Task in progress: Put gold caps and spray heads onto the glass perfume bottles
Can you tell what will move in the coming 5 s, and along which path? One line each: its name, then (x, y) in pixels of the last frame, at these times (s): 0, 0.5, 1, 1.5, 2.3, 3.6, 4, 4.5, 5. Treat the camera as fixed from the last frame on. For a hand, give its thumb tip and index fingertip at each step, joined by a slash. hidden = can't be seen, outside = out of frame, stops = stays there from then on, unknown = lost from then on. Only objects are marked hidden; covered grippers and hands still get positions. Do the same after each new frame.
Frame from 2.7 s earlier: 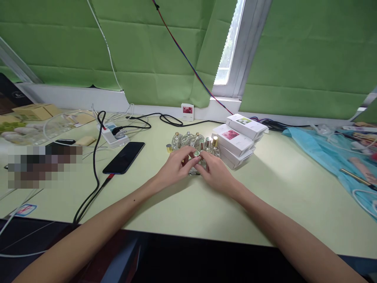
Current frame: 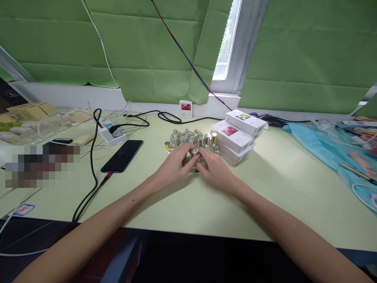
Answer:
left hand: (198, 156)/(197, 154) (197, 156)/(198, 154) (198, 156)/(198, 154) (198, 156)/(198, 155) (197, 155)/(200, 152) (197, 155)/(196, 161) (202, 167)/(193, 166) (202, 177)/(199, 157) (204, 181)/(199, 162)
right hand: (197, 161)/(198, 163) (197, 161)/(198, 163) (197, 161)/(198, 163) (197, 161)/(198, 163) (195, 160)/(197, 162) (195, 160)/(199, 163) (194, 160)/(198, 161) (205, 148)/(204, 151) (208, 145)/(208, 150)

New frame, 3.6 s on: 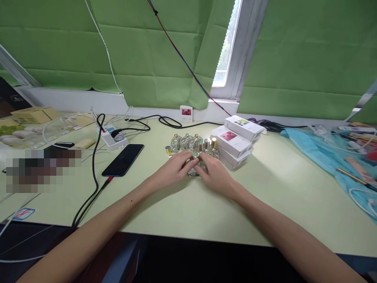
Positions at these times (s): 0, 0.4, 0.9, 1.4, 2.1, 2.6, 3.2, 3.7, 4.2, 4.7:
round glass perfume bottle with metallic cap: (194, 166) (194, 166) (194, 168) (194, 169) (194, 160) stops
left hand: (198, 160)/(196, 166) (202, 171)/(193, 170) (202, 182)/(199, 162) (204, 185)/(199, 166) (199, 171)/(194, 151) (199, 173)/(194, 149) (198, 160)/(193, 146) (181, 152)/(179, 145) (185, 152)/(182, 148) (178, 149)/(180, 148)
right hand: (196, 164)/(199, 168) (195, 164)/(198, 166) (205, 152)/(205, 156) (208, 150)/(208, 155) (206, 152)/(206, 157) (203, 155)/(203, 159) (201, 157)/(201, 162) (199, 160)/(199, 165) (197, 163)/(197, 168) (195, 165)/(196, 170)

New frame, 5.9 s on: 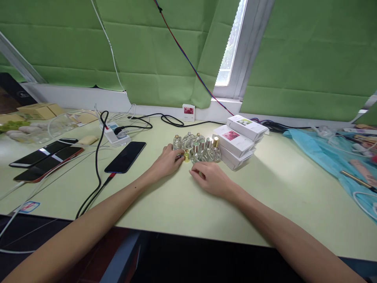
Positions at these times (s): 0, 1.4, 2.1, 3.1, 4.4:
round clear glass perfume bottle: (177, 143) (178, 143) (181, 149) (182, 153) (181, 160)
small gold spray head: (187, 157) (187, 157) (187, 157) (191, 167) (192, 169)
left hand: (183, 157)/(185, 155) (182, 156)/(183, 157) (182, 161)/(185, 166) (186, 160)/(191, 158) (187, 146)/(186, 151)
right hand: (192, 172)/(194, 178) (192, 173)/(195, 179) (193, 173)/(196, 180) (194, 172)/(188, 166) (191, 178)/(194, 179)

